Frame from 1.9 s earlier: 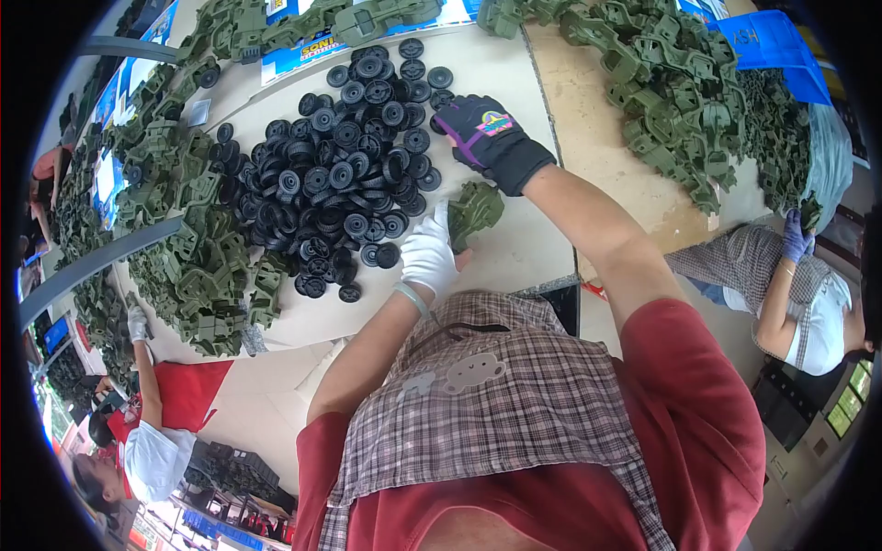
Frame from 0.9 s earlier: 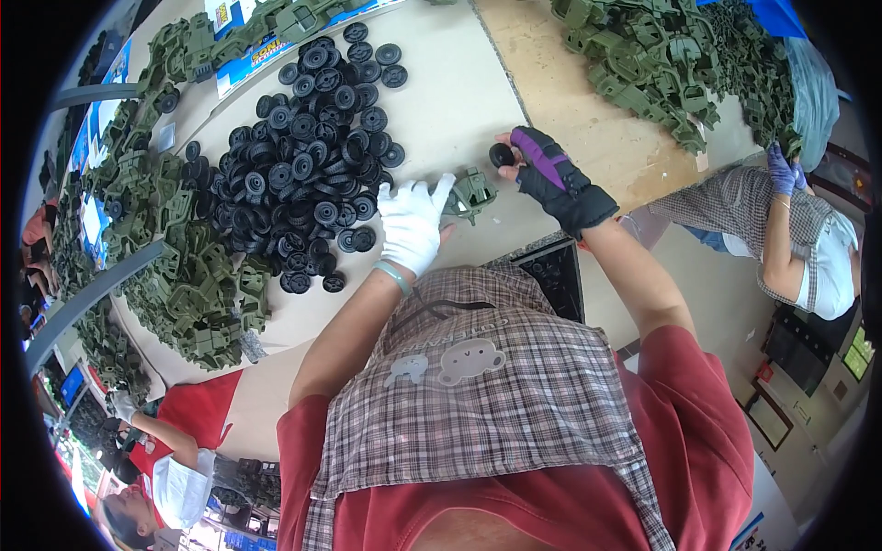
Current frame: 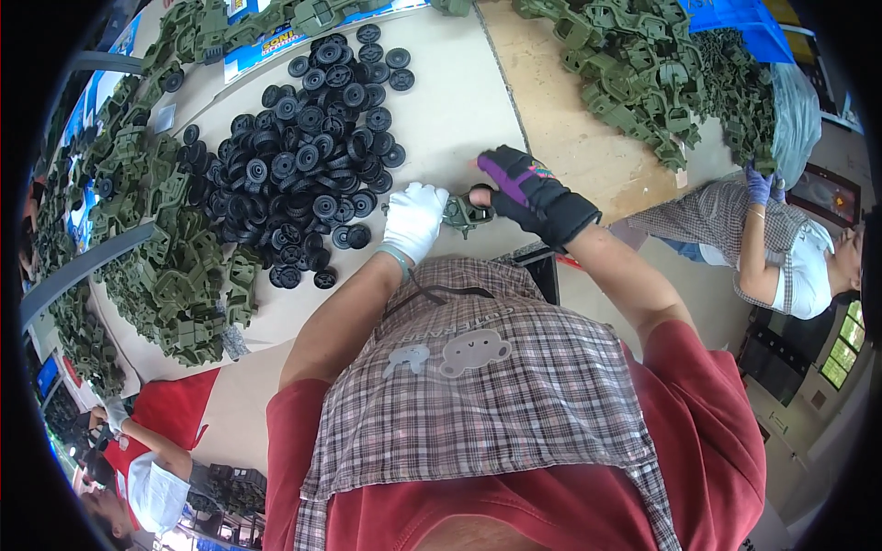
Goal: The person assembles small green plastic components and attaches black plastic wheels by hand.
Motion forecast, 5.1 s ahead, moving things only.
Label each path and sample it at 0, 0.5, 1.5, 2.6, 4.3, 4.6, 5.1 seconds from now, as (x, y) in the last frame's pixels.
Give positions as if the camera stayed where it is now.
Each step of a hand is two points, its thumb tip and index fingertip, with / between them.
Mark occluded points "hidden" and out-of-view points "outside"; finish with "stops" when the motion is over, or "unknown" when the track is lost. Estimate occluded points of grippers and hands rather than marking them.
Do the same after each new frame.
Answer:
green plastic toy vehicle body: (458, 212) (452, 215) (458, 191) (456, 191) (447, 212) stops
black plastic wheel: (481, 196) (489, 200) (504, 209) hidden (443, 250) (445, 256) (447, 258)
black plastic wheel: (401, 80) (401, 80) (425, 78) (476, 186) hidden hidden hidden
left hand: (434, 221)/(436, 197) (442, 213)/(440, 206) (445, 233)/(439, 201) (462, 218)/(438, 185) (456, 226)/(430, 189) stops
right hand: (476, 188)/(483, 172) (458, 198)/(446, 178) (426, 87)/(427, 77) (476, 182)/(479, 174) (451, 148)/(459, 142) (458, 153)/(463, 145) (442, 153)/(440, 143)

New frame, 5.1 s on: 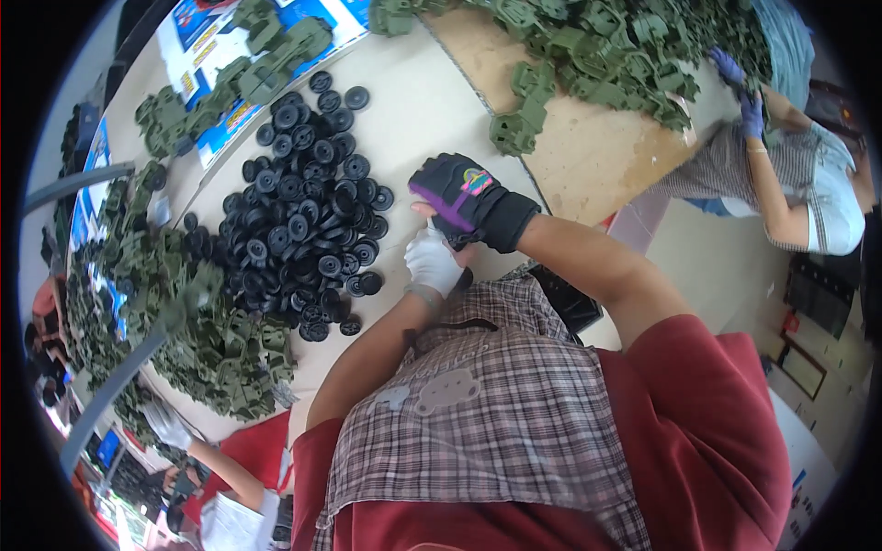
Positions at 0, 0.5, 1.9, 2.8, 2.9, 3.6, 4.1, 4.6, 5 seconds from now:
black plastic wheel: hidden hidden (462, 228) hidden hidden (486, 251) (482, 247) (468, 267) (458, 282)
black plastic wheel: (380, 198) (380, 198) (380, 198) (380, 198) (380, 198) (383, 204) (409, 170) (439, 199) (463, 225)
left hand: (469, 247)/(443, 230) (427, 238)/(430, 220) (448, 267)/(439, 234) (455, 264)/(441, 240) (456, 265)/(442, 241) (473, 229)/(465, 218) (469, 229)/(469, 209) (467, 246)/(410, 213) (468, 246)/(421, 208)
right hand: (426, 185)/(422, 173) (459, 197)/(456, 192) (480, 236)/(449, 217) (441, 250)/(432, 222) (440, 249)/(433, 221) (397, 194)/(382, 173) (412, 174)/(400, 155) (472, 248)/(474, 236) (474, 235)/(458, 209)

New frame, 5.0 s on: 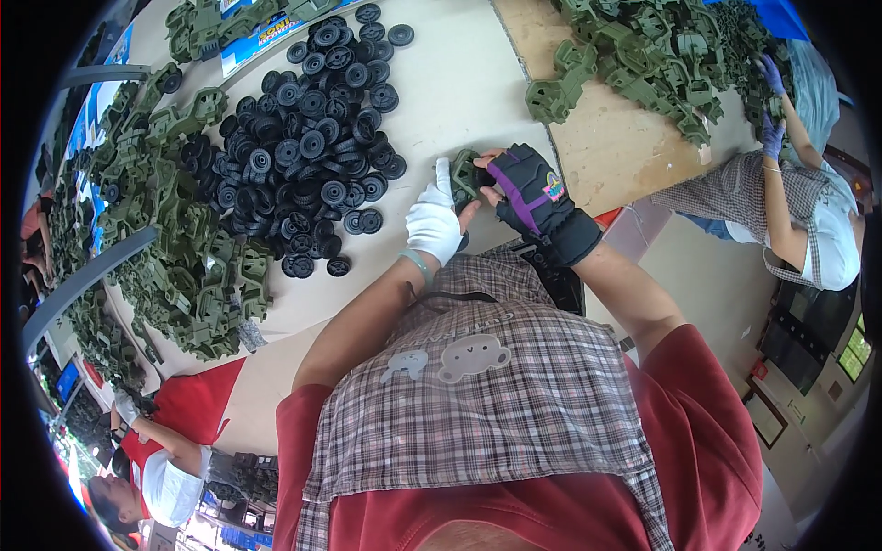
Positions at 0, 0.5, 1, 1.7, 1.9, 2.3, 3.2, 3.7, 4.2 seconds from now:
green plastic toy vehicle body: (464, 186) (464, 184) (462, 205) (360, 155) (124, 159) hidden hidden hidden hidden
green plastic toy vehicle body: (196, 114) (196, 114) (196, 114) (196, 114) (196, 114) (184, 117) (417, 130) (455, 149) (470, 175)
black plastic wheel: (460, 241) (462, 240) (465, 241) (390, 204) hidden hidden hidden hidden hidden
black plastic wheel: (401, 34) (401, 34) (401, 34) (401, 34) (401, 34) (401, 34) (463, 88) (518, 153) (492, 145)
left hand: (477, 206)/(436, 159) (478, 208)/(438, 158) (476, 220)/(443, 167) (378, 175)/(334, 137) (105, 152)/(106, 165) (187, 97)/(201, 113) (390, 172)/(392, 139) (444, 194)/(428, 147) (449, 216)/(456, 163)
right hand: (490, 190)/(481, 160) (483, 188)/(483, 157) (445, 166)/(444, 153) (491, 96)/(488, 87) (514, 126)/(512, 120) (516, 155)/(517, 141) (465, 103)/(467, 82) (514, 168)/(523, 142) (503, 159)/(487, 128)

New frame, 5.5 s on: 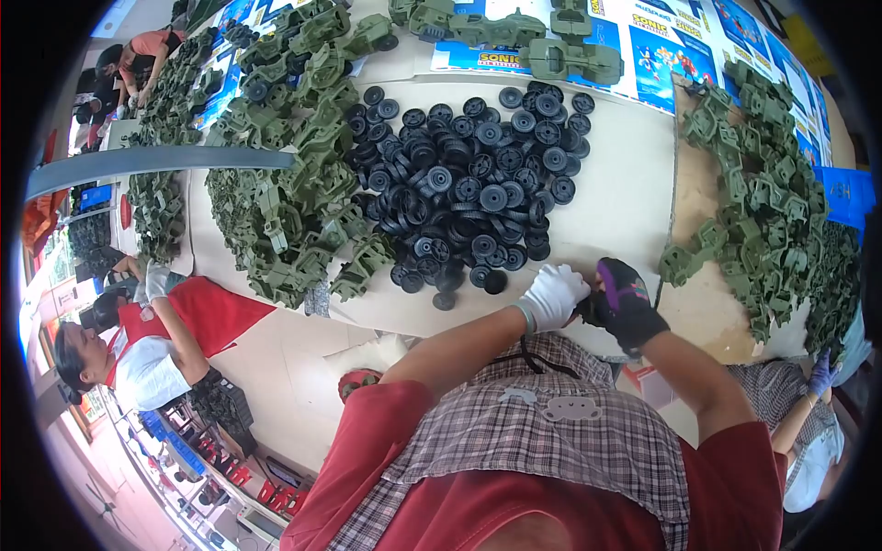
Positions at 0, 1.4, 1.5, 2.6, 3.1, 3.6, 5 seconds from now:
green plastic toy vehicle body: (584, 306) (579, 265) (579, 265) (559, 279) (559, 276) (557, 285) (583, 265)
black plastic wheel: hidden (602, 309) (601, 311) (564, 327) (564, 327) (562, 326) hidden
black plastic wheel: hidden (608, 224) (607, 222) (592, 270) (594, 272) hidden hidden
left hand: (576, 311)/(576, 293) (596, 284)/(551, 237) (595, 286)/(552, 237) (569, 304)/(553, 242) (575, 303)/(554, 242) (576, 305)/(558, 248) (582, 312)/(568, 258)
right hand: (593, 294)/(598, 284) (612, 226)/(618, 207) (612, 227)/(617, 208) (592, 287)/(589, 255) (593, 286)/(595, 254) (574, 243)/(573, 221) (604, 240)/(616, 209)

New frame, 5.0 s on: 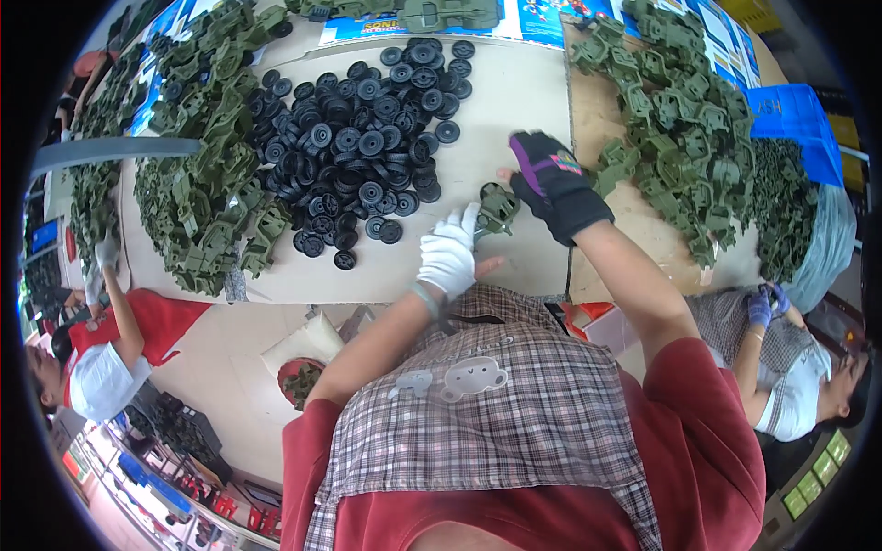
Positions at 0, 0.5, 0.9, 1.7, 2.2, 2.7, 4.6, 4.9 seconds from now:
green plastic toy vehicle body: (492, 212) (487, 222) (487, 231) (488, 236) (486, 242) (490, 244) (475, 234) (481, 234)
black plastic wheel: (446, 132) (480, 148) (509, 215) hidden hidden hidden (482, 262) (484, 269)
left hand: (493, 254)/(469, 201) (475, 253)/(467, 202) (470, 245)/(468, 225) (473, 251)/(473, 223) (474, 255)/(472, 227) (471, 251)/(473, 231) (491, 247)/(471, 207) (496, 249)/(483, 216)
right hand: (499, 173)/(509, 143) (487, 159)/(479, 131) (518, 228)/(507, 206) (492, 204)/(489, 189) (485, 222)/(476, 206) (421, 159)/(435, 138) (455, 193)/(451, 185) (462, 177)/(465, 167)

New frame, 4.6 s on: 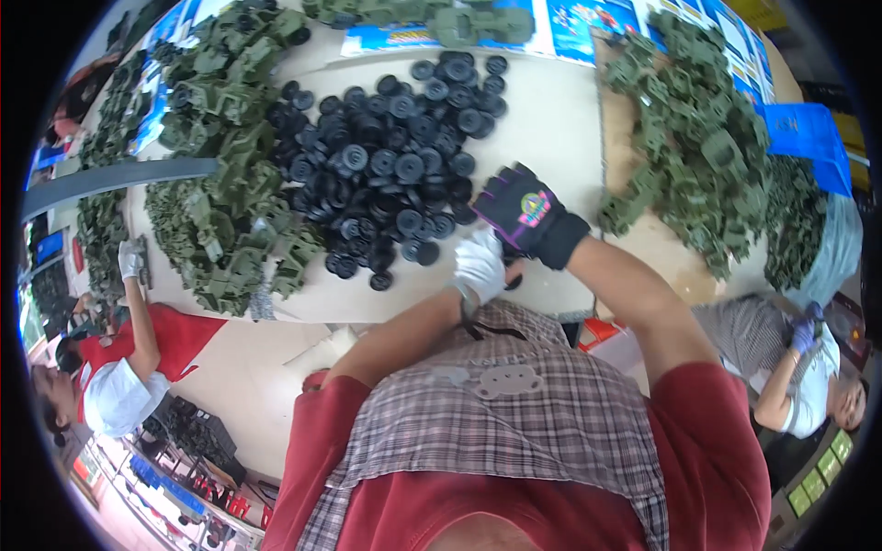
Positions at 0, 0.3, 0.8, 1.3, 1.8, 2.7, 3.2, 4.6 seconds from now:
green plastic toy vehicle body: (504, 252) (511, 252) (479, 202) hidden hidden hidden hidden hidden
green plastic toy vehicle body: (630, 201) (630, 201) (630, 201) (630, 201) (621, 201) (517, 235) (520, 236) (507, 259)
black plastic wheel: (513, 280) (516, 288) (488, 262) hidden hidden hidden hidden hidden
black plastic wheel: hidden hidden hidden hidden hidden (483, 122) (574, 212) hidden
left hand: (520, 265)/(500, 225) (526, 267)/(512, 234) (494, 231)/(457, 180) (195, 36)/(207, 34) (434, 174)/(443, 153) (490, 246)/(501, 208) (511, 270)/(496, 206) (515, 278)/(503, 226)
right hand: (489, 217)/(484, 208) (494, 199)/(496, 189) (547, 149)/(546, 144) (586, 252)/(595, 237) (606, 200)/(635, 195) (488, 133)/(482, 102) (571, 228)/(577, 205) (532, 196)/(541, 189)

